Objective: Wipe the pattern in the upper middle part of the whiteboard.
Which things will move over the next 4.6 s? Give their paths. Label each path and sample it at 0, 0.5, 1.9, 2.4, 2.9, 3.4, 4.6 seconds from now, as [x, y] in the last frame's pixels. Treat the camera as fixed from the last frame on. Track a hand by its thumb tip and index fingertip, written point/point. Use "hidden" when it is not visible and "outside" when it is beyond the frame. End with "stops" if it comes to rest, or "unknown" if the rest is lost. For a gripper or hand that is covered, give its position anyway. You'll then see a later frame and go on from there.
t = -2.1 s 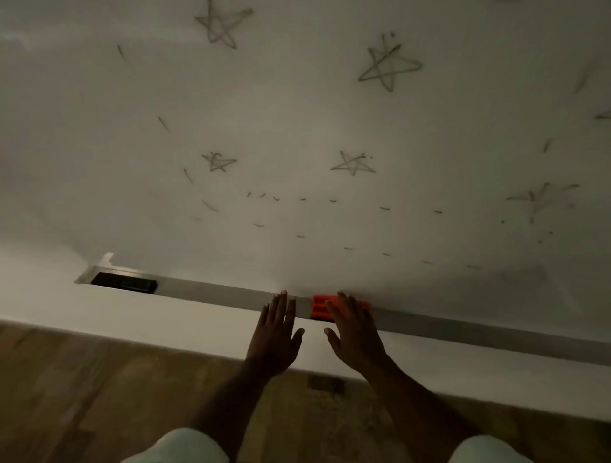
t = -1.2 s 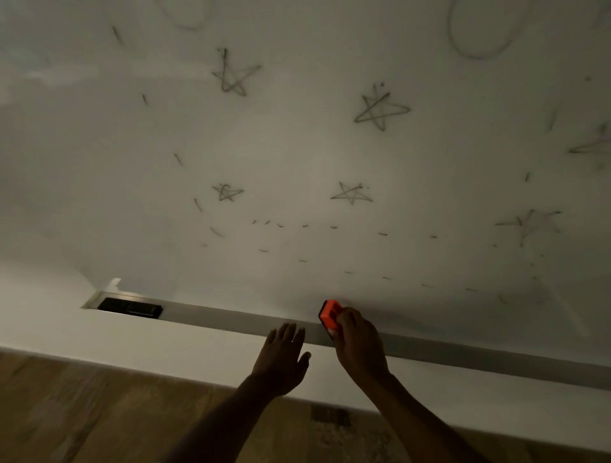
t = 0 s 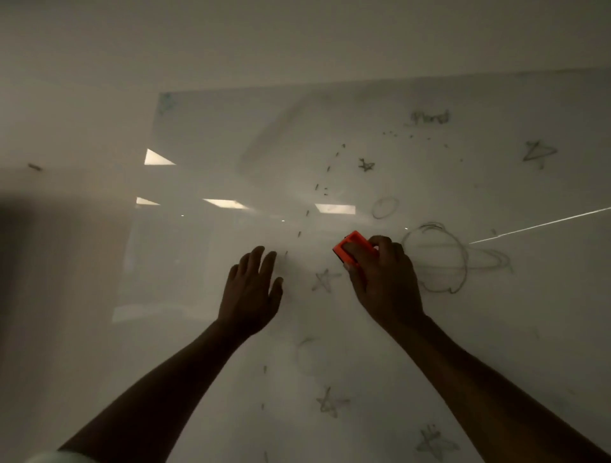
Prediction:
orange-red whiteboard eraser: [362, 258] [302, 232] [332, 191] [385, 180] [450, 146] [439, 117] [446, 229]
left hand: [276, 278]/[266, 254] [249, 273]/[246, 245] [274, 235]/[268, 215] [296, 212]/[285, 193] [303, 213]/[285, 196] [349, 197]/[333, 179] [355, 212]/[351, 189]
right hand: [347, 266]/[350, 245] [297, 244]/[289, 225] [334, 206]/[313, 185] [395, 182]/[388, 155] [436, 157]/[438, 126] [433, 126]/[442, 92] [417, 255]/[426, 223]

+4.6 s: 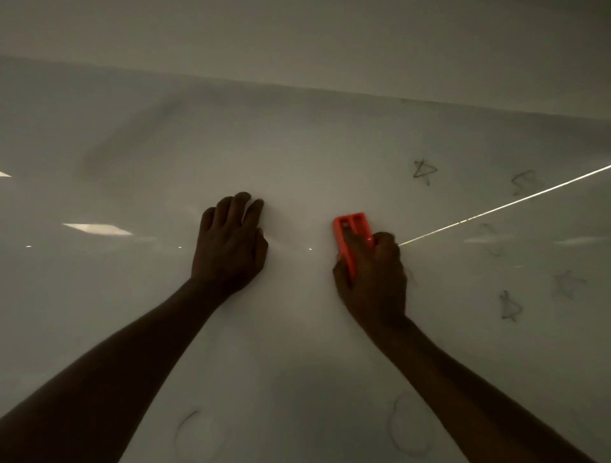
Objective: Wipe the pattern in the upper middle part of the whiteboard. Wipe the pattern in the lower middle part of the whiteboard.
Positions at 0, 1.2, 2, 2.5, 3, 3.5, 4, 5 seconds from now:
orange-red whiteboard eraser: [356, 247] [399, 252] [465, 157] [485, 222] [550, 177] [513, 221] [598, 260] [501, 302]
left hand: [256, 232]/[250, 204] [328, 229]/[315, 203] [352, 230]/[330, 210] [402, 236]/[374, 216] [430, 239]/[402, 215] [433, 235]/[404, 210] [430, 238]/[406, 206] [343, 286]/[341, 251]
right hand: [330, 279]/[336, 242] [408, 268]/[398, 223] [434, 181]/[451, 145] [474, 237]/[483, 201] [515, 192]/[534, 162] [500, 237]/[510, 199] [557, 279]/[582, 256] [475, 320]/[497, 290]

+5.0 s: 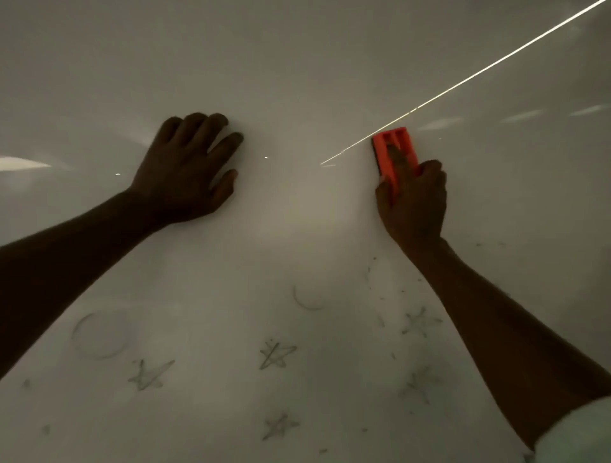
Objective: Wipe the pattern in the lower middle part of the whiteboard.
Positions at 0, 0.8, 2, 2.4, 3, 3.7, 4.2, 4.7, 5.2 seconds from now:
orange-red whiteboard eraser: [397, 163] [256, 325] [12, 447] [53, 425] outside outside outside outside outside
left hand: [227, 167]/[221, 127] [203, 176]/[191, 140] [37, 227]/[45, 183] [118, 300]/[141, 273] [164, 372]/[187, 347] [176, 403]/[195, 377] [187, 441]/[205, 422] [187, 438]/[203, 422] [183, 423]/[201, 407]
right hand: [373, 186]/[395, 152] [235, 365]/[235, 329] [38, 444]/[39, 409] outside/[52, 436] outside outside outside outside outside

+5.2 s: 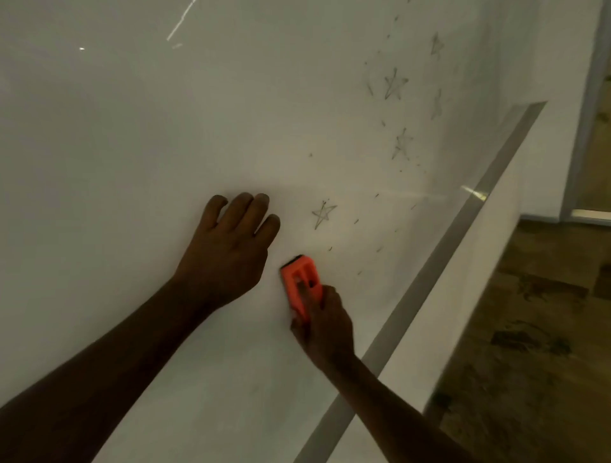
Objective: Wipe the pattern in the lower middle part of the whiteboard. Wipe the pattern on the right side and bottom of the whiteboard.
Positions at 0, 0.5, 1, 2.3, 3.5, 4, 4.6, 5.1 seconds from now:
orange-red whiteboard eraser: [305, 289] [305, 249] [313, 219] [404, 248] [402, 120] [392, 76] [405, 136] [423, 121]
left hand: [252, 234]/[259, 216] [253, 223]/[259, 204] [261, 179]/[272, 154] [319, 114]/[323, 91] [319, 120]/[325, 96] [328, 108]/[329, 96] [382, 106]/[381, 93] [381, 105]/[381, 91]
right hand: [302, 301]/[317, 273] [292, 262]/[308, 233] [300, 229]/[320, 204] [397, 243]/[413, 243] [393, 121]/[420, 98] [392, 92]/[419, 68] [406, 143]/[427, 130] [417, 122]/[435, 110]

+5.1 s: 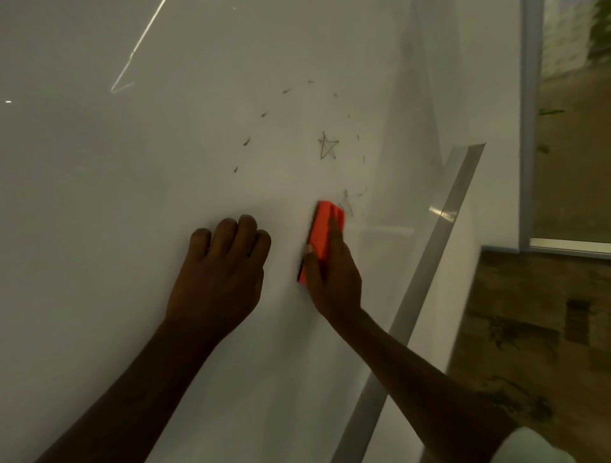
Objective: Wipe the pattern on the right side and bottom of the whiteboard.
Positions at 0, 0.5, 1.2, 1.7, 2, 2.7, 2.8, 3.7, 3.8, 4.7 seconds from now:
orange-red whiteboard eraser: [323, 242] [358, 297] [260, 121] [298, 113] [381, 227] [376, 202] [350, 144] [391, 75] [424, 109] [357, 122]
left hand: [245, 256]/[245, 234] [247, 255]/[246, 235] [148, 80]/[145, 57] [232, 119]/[236, 96] [240, 112]/[238, 88] [245, 111]/[245, 90] [243, 111]/[244, 91] [321, 66]/[317, 43] [321, 66]/[317, 43] [328, 76]/[322, 52]
right hand: [313, 246]/[339, 223] [347, 271]/[365, 272] [245, 136]/[269, 81] [289, 131]/[310, 90] [378, 221]/[402, 216] [367, 181]/[389, 180] [343, 133]/[372, 128] [395, 87]/[413, 69] [420, 103]/[440, 102] [357, 142]/[368, 106]

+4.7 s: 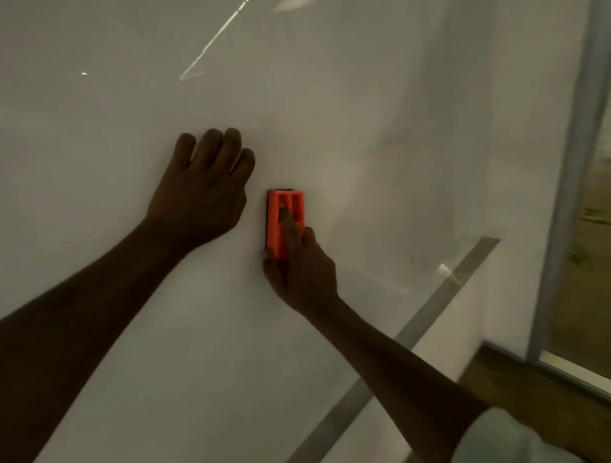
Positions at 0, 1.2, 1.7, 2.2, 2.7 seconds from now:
orange-red whiteboard eraser: [284, 227] [233, 385] outside outside outside
left hand: [238, 182]/[237, 153] [172, 380]/[185, 348] [152, 423]/[162, 387] outside/[151, 439] outside
right hand: [278, 252]/[304, 211] [213, 401]/[255, 368] outside/[213, 462] outside outside

